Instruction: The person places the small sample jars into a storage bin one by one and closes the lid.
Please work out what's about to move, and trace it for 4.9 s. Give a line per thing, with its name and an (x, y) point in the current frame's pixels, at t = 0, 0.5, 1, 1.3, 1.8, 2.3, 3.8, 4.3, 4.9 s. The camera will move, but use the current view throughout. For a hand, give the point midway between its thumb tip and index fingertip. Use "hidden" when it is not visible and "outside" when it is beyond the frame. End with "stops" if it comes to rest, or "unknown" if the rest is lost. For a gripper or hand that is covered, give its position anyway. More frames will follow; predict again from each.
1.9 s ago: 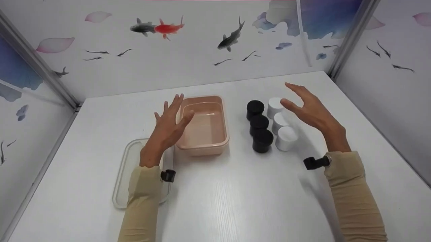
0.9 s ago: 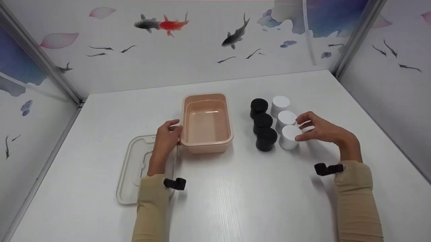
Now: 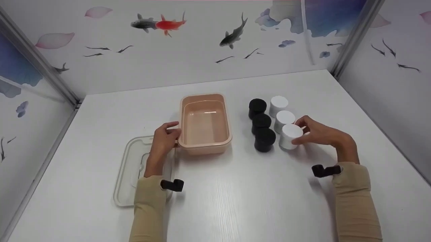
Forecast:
small white jar: (290, 136) (292, 127) (289, 112) (281, 108) (266, 109) (248, 100) (200, 101) (195, 104) (193, 111)
right hand: (296, 135) (298, 126) (294, 111) (285, 106) (270, 105) (251, 99) (204, 102) (199, 104) (198, 108)

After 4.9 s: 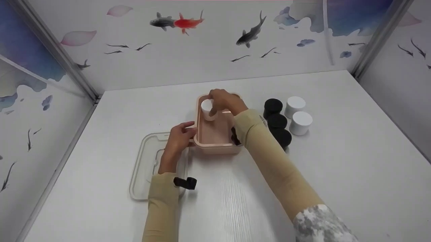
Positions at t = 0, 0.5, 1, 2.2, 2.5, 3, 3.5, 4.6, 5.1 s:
small white jar: (301, 123) (301, 123) (301, 123) (301, 123) (301, 123) (301, 123) (301, 123) (303, 123) (304, 107)
right hand: (213, 107) (214, 112) (218, 106) (266, 103) (286, 102) (302, 105) (306, 115) (301, 120) (300, 105)

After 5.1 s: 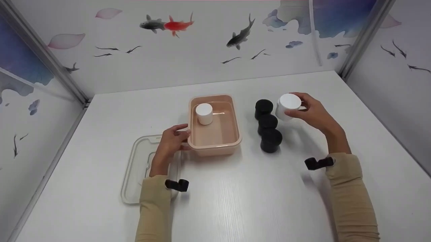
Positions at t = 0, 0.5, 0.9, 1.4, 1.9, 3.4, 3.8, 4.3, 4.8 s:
small white jar: (288, 107) (266, 106) (248, 109) (228, 108) (217, 105) (204, 125) stops
right hand: (290, 105) (268, 104) (250, 107) (230, 107) (218, 104) (208, 124) (209, 125) (212, 114) (231, 99)

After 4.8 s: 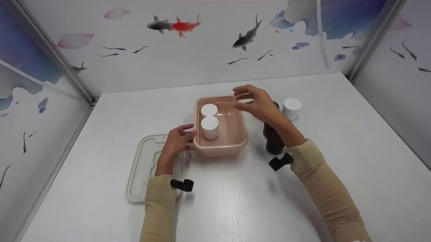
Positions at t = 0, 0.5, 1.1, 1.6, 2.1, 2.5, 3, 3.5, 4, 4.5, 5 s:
small white jar: (291, 109) (291, 109) (291, 109) (291, 109) (289, 109) (291, 106) (288, 98) (281, 91) (261, 95) (244, 106) (230, 121)
right hand: (237, 99) (272, 88) (295, 87) (295, 98) (294, 106) (294, 103) (292, 94) (284, 88) (263, 93) (248, 104) (233, 119)

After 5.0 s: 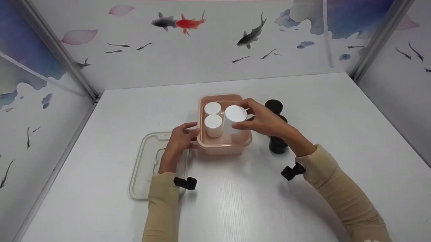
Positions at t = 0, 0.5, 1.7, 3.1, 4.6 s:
small white jar: (235, 119) (228, 124) (213, 133) stops
right hand: (237, 117) (228, 123) (215, 134) (227, 118) (284, 131)

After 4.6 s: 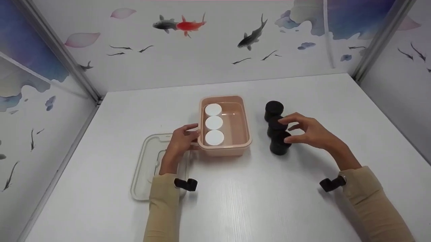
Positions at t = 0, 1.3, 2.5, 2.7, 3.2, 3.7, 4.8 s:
small black jar: (280, 143) (280, 145) (264, 134) (262, 127) (249, 111) (239, 104) (230, 106)
right hand: (284, 132) (284, 141) (268, 130) (264, 123) (251, 107) (241, 100) (231, 103)

